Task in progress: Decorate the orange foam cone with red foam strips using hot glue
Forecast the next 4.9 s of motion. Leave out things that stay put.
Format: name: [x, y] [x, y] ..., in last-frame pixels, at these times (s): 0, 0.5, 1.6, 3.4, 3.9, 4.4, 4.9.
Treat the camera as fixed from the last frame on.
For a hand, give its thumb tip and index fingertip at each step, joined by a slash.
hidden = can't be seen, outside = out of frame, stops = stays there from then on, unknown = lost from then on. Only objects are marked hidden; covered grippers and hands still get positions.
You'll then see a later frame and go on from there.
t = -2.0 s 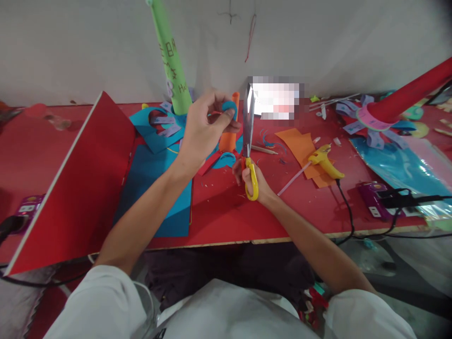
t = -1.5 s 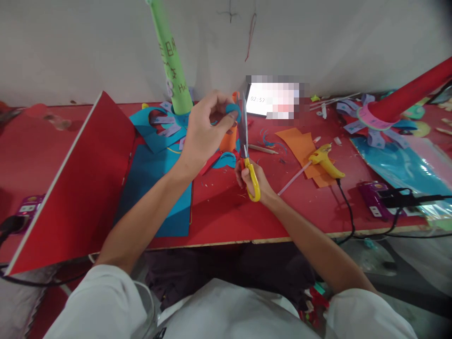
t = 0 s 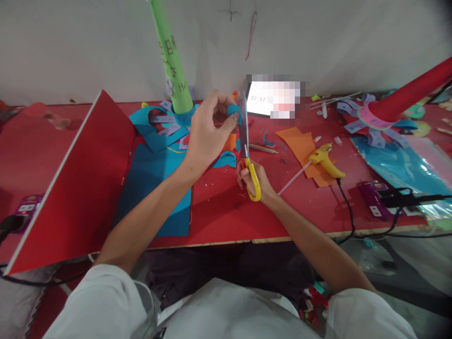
left hand: [242, 112]/[236, 110] [238, 108]/[234, 109] [243, 112]/[234, 119] [244, 109]/[233, 121] stops

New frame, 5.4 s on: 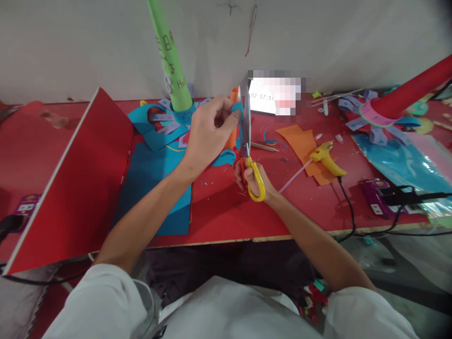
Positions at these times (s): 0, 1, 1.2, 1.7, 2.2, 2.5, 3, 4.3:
scissors with yellow and red handles: [249, 157] [248, 157] [247, 157] [245, 159] [242, 160] [246, 158] [296, 156] [308, 166]
small rounded blue foam cutout: [238, 110] [237, 102] [235, 101] [228, 96] [230, 100] [214, 82] [206, 73] [232, 154]
left hand: [246, 109]/[235, 120] [246, 99]/[232, 114] [246, 99]/[234, 112] [242, 92]/[230, 118] [250, 101]/[217, 125] [229, 77]/[209, 114] [217, 72]/[212, 97] [236, 155]/[227, 161]
right hand: [247, 169]/[240, 175] [248, 168]/[240, 173] [247, 168]/[238, 174] [245, 170]/[237, 176] [245, 172]/[235, 178] [245, 169]/[237, 175] [286, 163]/[300, 170] [233, 152]/[235, 159]

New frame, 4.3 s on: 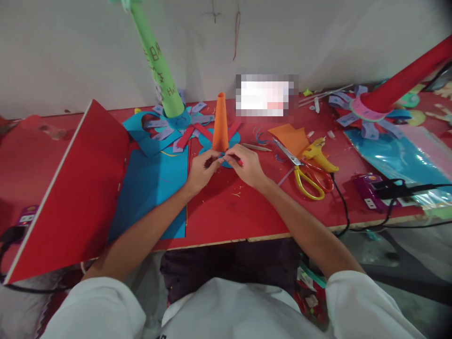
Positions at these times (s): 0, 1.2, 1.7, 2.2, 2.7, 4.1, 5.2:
left hand: [226, 158]/[219, 164] [224, 160]/[221, 159] [221, 158]/[222, 158] [217, 156]/[218, 159] [227, 162]/[221, 165] [224, 159]/[218, 162] [223, 160]/[218, 163]
right hand: [223, 155]/[226, 162] [227, 162]/[230, 163] [224, 163]/[221, 164] [222, 162]/[219, 147] [226, 160]/[228, 159] [226, 157]/[230, 149] [222, 160]/[227, 164]

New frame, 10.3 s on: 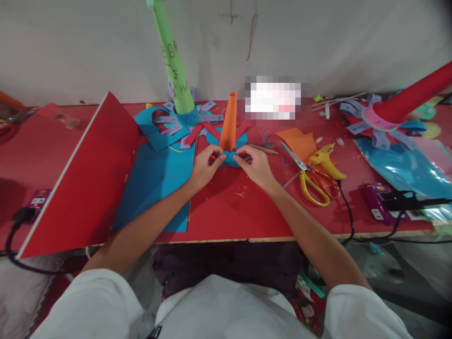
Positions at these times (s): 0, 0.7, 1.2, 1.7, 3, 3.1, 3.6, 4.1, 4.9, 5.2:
small rounded blue foam cutout: [230, 156] [224, 109] [233, 73] [235, 82] [234, 75] [234, 74] hidden hidden hidden hidden
left hand: [228, 154]/[222, 158] [220, 106]/[214, 113] [224, 82]/[226, 66] [228, 90]/[228, 79] [228, 81]/[232, 87] [227, 78]/[229, 87] [240, 130]/[238, 134] [231, 102]/[244, 98] unknown

